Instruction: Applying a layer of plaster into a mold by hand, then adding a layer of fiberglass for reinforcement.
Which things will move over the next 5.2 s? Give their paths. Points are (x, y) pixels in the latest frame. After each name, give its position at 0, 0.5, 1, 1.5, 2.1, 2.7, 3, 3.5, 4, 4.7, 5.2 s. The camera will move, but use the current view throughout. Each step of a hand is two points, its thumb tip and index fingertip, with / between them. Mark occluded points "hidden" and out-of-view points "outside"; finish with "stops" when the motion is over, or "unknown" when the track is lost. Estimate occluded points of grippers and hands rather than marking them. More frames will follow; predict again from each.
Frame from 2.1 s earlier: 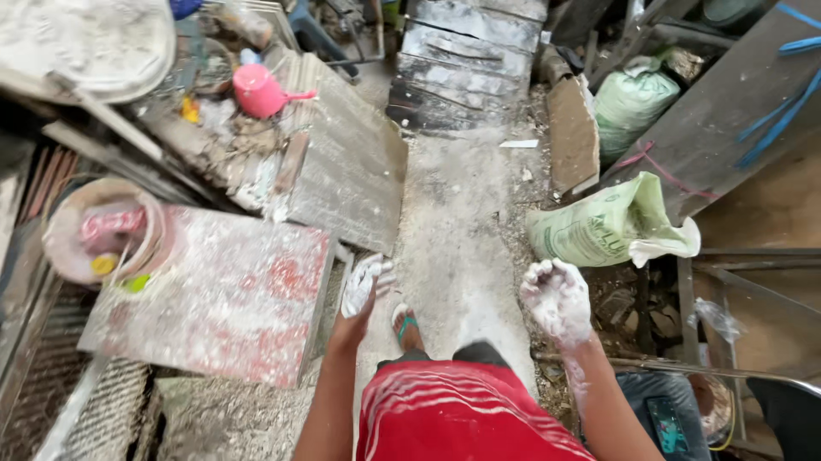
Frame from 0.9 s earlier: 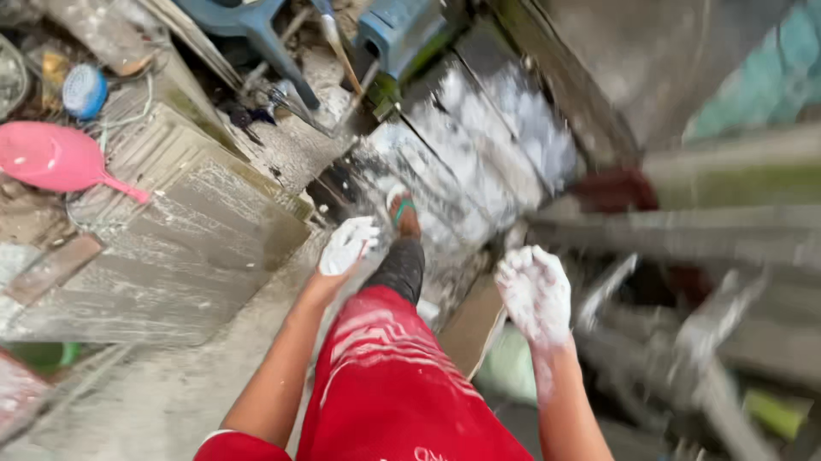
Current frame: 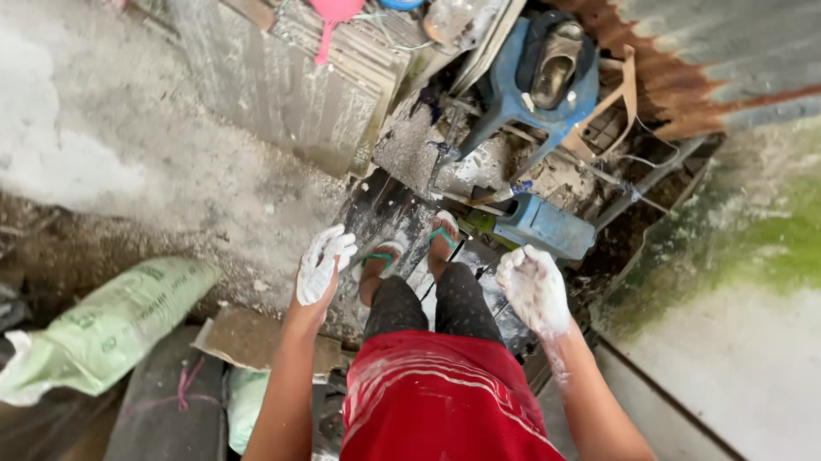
left hand: (339, 248)/(344, 232) (358, 239)/(364, 220) (378, 188)/(378, 177) (394, 168)/(394, 164) (419, 145)/(424, 150) (415, 140)/(425, 142) (414, 155)/(415, 145) (424, 158)/(409, 149) (425, 136)/(427, 138) (422, 173)/(412, 160) (432, 168)/(416, 164)
right hand: (527, 254)/(518, 268) (473, 211)/(462, 229) (428, 188)/(438, 194) (399, 151)/(405, 155) (421, 138)/(419, 137) (425, 136)/(431, 129) (399, 131)/(396, 141) (409, 122)/(406, 121) (400, 164)/(408, 150) (399, 123)/(400, 127) (401, 120)/(393, 121)

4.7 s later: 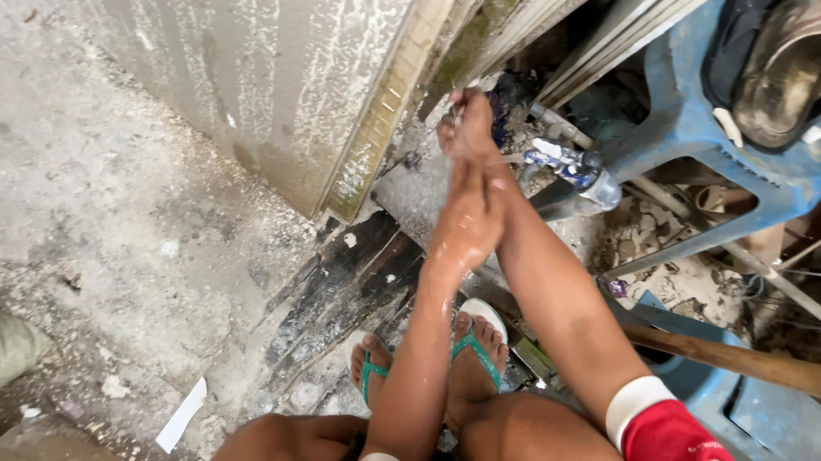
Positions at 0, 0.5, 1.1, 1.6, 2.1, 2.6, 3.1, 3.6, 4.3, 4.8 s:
left hand: (503, 191)/(476, 163) (519, 191)/(474, 182) (484, 132)/(485, 133) (480, 129)/(492, 124) (492, 118)/(499, 111) (547, 138)/(549, 97) (560, 184)/(572, 183) (288, 267)/(234, 242) unknown
right hand: (453, 87)/(451, 99) (460, 73)/(441, 78) (468, 197)/(466, 151) (460, 194)/(449, 172) (446, 152)/(460, 152) (513, 133)/(483, 117) (464, 177)/(458, 181) (372, 284)/(371, 217) unknown

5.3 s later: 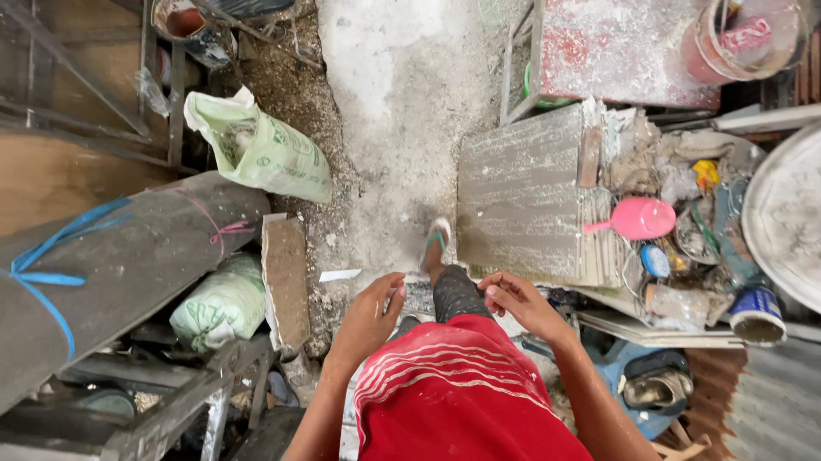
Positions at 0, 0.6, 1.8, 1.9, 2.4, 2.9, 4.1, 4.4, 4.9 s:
left hand: (405, 298)/(408, 282) outside outside outside outside outside outside outside outside
right hand: (490, 295)/(481, 295) outside/(506, 4) outside outside outside outside outside outside outside

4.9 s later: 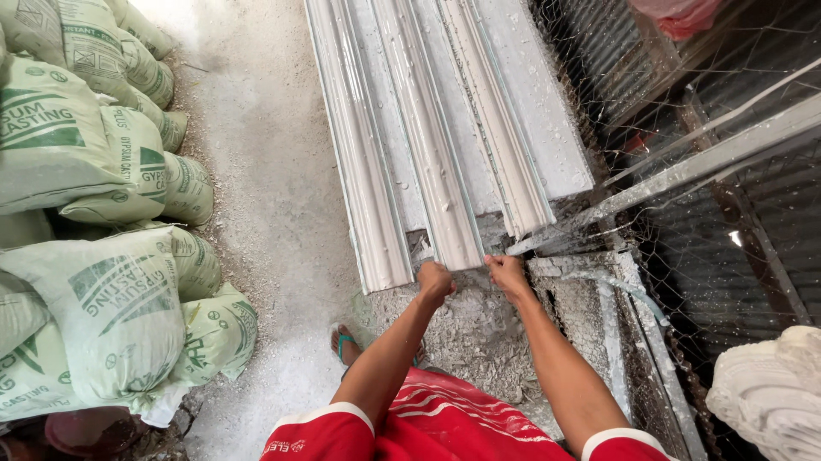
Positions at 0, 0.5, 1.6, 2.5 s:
left hand: (444, 264)/(449, 276) (442, 266)/(450, 280) (453, 274)/(451, 288) (187, 140)/(202, 149)
right hand: (481, 258)/(483, 265) (482, 262)/(485, 266) (485, 260)/(484, 262) (265, 147)/(269, 150)

